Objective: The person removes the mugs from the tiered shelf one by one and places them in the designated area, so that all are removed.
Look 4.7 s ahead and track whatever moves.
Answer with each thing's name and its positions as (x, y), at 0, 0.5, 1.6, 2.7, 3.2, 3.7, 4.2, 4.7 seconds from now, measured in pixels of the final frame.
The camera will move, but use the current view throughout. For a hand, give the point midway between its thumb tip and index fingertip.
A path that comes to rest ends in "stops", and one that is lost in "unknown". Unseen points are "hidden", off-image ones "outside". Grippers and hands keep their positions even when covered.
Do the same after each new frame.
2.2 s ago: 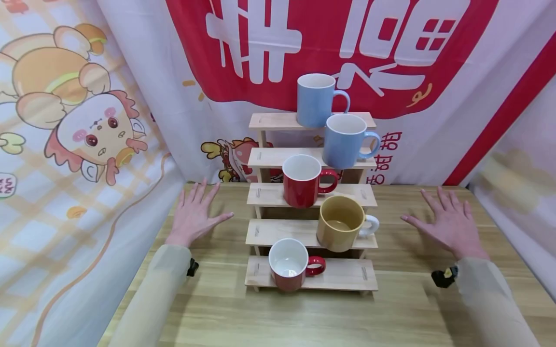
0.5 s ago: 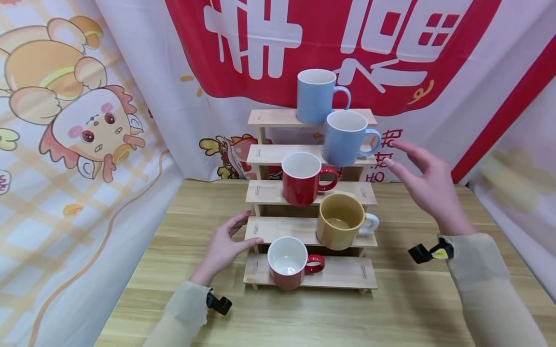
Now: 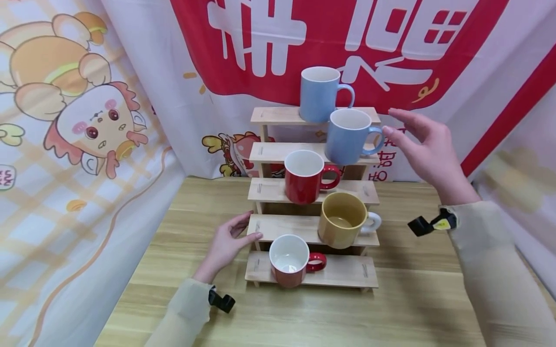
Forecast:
light blue mug: (320, 93) (320, 93) (320, 95) (350, 86) (401, 88) (433, 106) (431, 138) (418, 167)
right hand: (382, 120) (379, 95) (337, 88) (366, 87) (421, 87) (454, 108) (450, 142) (431, 174)

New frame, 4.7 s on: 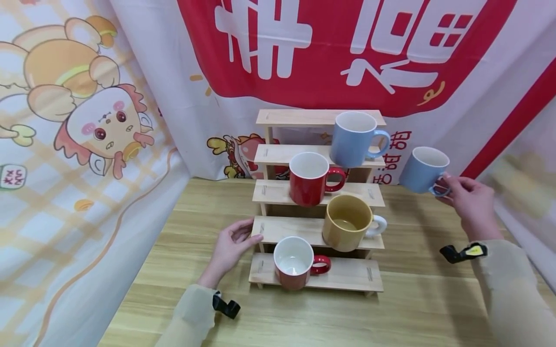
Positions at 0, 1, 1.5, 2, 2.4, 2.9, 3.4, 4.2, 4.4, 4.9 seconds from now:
light blue mug: (424, 170) (402, 194) stops
right hand: (436, 177) (409, 200) (405, 198) (401, 202) (412, 185) (412, 139) (380, 132) (372, 132) (372, 132) (377, 136)

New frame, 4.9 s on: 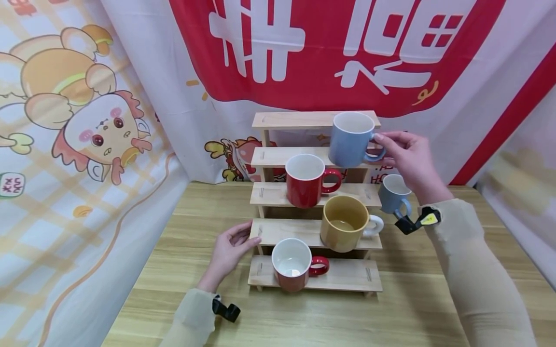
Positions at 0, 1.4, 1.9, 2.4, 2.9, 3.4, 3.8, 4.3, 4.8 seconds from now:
light blue mug: (351, 139) (466, 138) (461, 162) (438, 185) (429, 191) stops
right hand: (372, 136) (491, 144) (477, 168) (449, 189) (439, 195) (435, 196) (434, 202) (438, 193) (445, 155)

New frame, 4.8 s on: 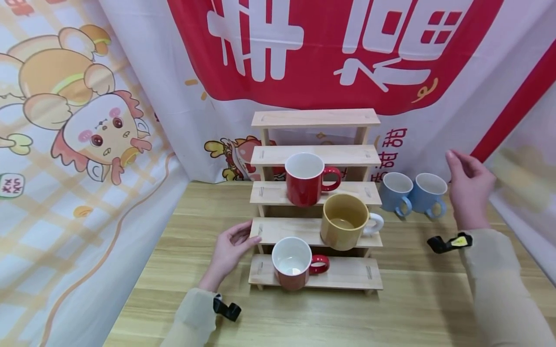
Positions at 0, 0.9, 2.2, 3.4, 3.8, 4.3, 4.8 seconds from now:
red mug with white interior: (304, 178) (304, 178) (304, 179) (307, 178) (308, 176) (318, 167) (355, 153)
right hand: (444, 153) (369, 157) (323, 168) (325, 171) (327, 170) (339, 161) (379, 149)

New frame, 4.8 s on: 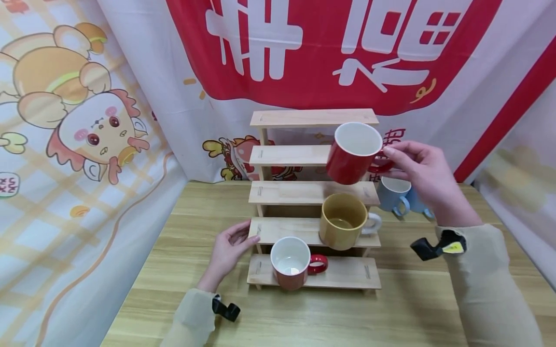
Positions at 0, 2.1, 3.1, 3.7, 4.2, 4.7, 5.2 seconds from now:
red mug with white interior: (354, 153) (486, 171) (465, 198) (458, 196) stops
right hand: (378, 150) (504, 177) (475, 206) (464, 204) (464, 205) (472, 195) (467, 179)

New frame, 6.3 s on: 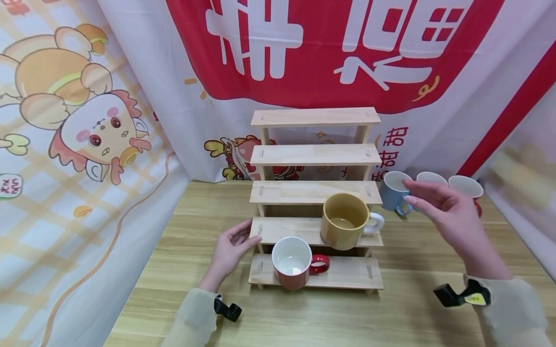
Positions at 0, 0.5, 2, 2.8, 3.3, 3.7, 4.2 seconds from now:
yellow mug with white handle: (345, 221) (345, 221) (344, 221) (346, 220) (348, 221) (349, 221) (383, 212)
right hand: (401, 190) (391, 203) (365, 213) (367, 216) (369, 219) (371, 220) (407, 216)

